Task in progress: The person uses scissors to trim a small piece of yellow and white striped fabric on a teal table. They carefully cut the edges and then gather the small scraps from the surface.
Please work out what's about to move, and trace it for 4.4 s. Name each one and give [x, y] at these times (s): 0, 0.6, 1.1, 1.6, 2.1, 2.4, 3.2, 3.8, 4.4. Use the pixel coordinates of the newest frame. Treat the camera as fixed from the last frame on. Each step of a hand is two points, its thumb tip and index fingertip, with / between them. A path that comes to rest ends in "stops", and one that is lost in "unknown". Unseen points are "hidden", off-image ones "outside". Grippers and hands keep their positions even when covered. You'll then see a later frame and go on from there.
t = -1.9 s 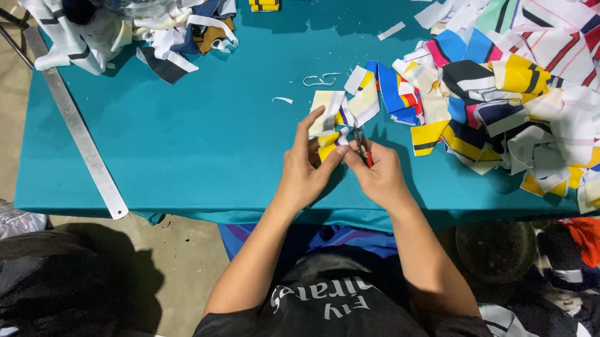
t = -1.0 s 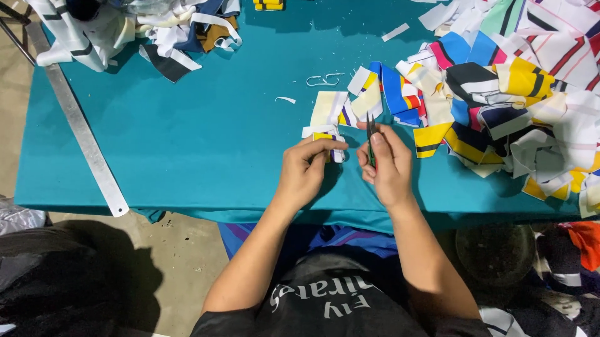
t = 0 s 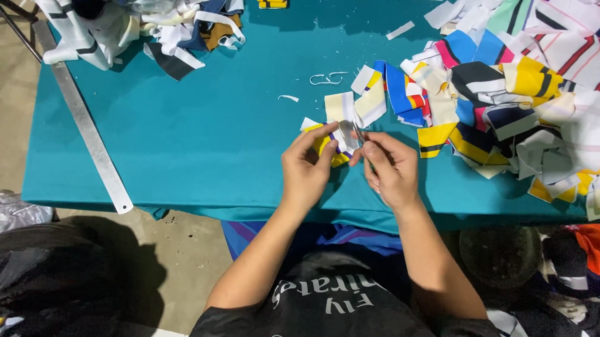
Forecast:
red-handled thread snips: [364, 148] [358, 153] [355, 155] [351, 160] [346, 159] [347, 159] [342, 157] stops
yellow and white striped fabric piece: [332, 144] [329, 146] [327, 147] [320, 146] [318, 147] [319, 147] [317, 147] stops
left hand: [333, 143]/[336, 123] [331, 143]/[342, 132] [333, 140]/[334, 123] [328, 143]/[326, 128] [329, 146]/[327, 130] [331, 148]/[326, 129] [333, 150]/[329, 131] [331, 150]/[327, 132] [329, 151]/[323, 134]
right hand: [368, 143]/[356, 137] [362, 151]/[349, 142] [356, 154]/[350, 141] [348, 160]/[341, 156] [343, 156]/[334, 153] [344, 157]/[337, 149] [340, 163]/[342, 150] stops

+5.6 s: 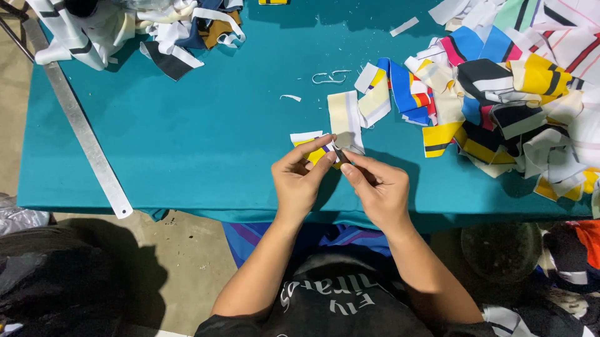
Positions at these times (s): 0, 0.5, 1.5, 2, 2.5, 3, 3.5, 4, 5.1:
red-handled thread snips: [344, 160] [344, 160] [345, 160] [344, 151] [343, 154] [331, 154] [333, 155] stops
yellow and white striped fabric piece: [317, 150] [317, 150] [321, 152] [327, 148] [317, 143] [306, 144] [307, 145] stops
left hand: [335, 156]/[328, 137] [336, 158]/[329, 138] [337, 160]/[330, 139] [332, 138]/[333, 120] [325, 142]/[322, 124] [319, 146]/[315, 130] [322, 149]/[316, 131] [324, 150]/[319, 132] [328, 154]/[320, 135]
right hand: [343, 166]/[343, 153] [343, 166]/[344, 153] [346, 166]/[346, 151] [346, 155]/[341, 142] [342, 156]/[335, 144] [328, 155]/[330, 141] [333, 157]/[332, 146] stops

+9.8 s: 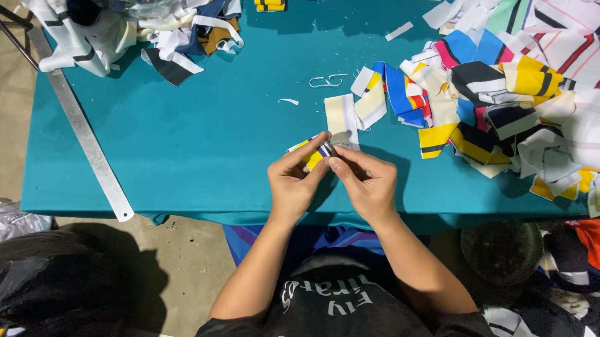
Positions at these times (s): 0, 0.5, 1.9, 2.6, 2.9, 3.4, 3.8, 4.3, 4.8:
left hand: [331, 160]/[320, 133] [317, 148]/[313, 131] [327, 157]/[317, 135] [329, 161]/[319, 135] [333, 161]/[323, 135] [333, 161]/[323, 134] [320, 150]/[319, 135] [326, 158]/[316, 136] [325, 156]/[316, 134]

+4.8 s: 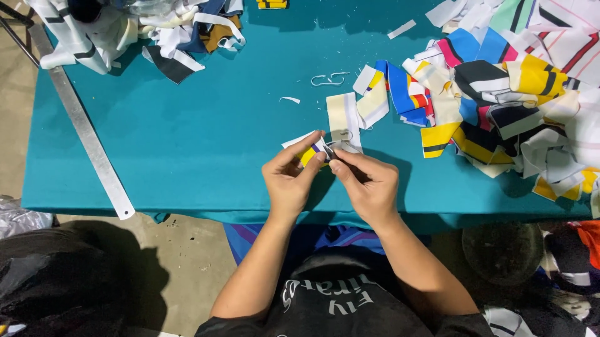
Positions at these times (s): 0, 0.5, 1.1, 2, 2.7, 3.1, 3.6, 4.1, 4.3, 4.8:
red-handled thread snips: [334, 156] [333, 156] [333, 156] [334, 156] [336, 156] [335, 156] [336, 155] [344, 159] [342, 159] [353, 178]

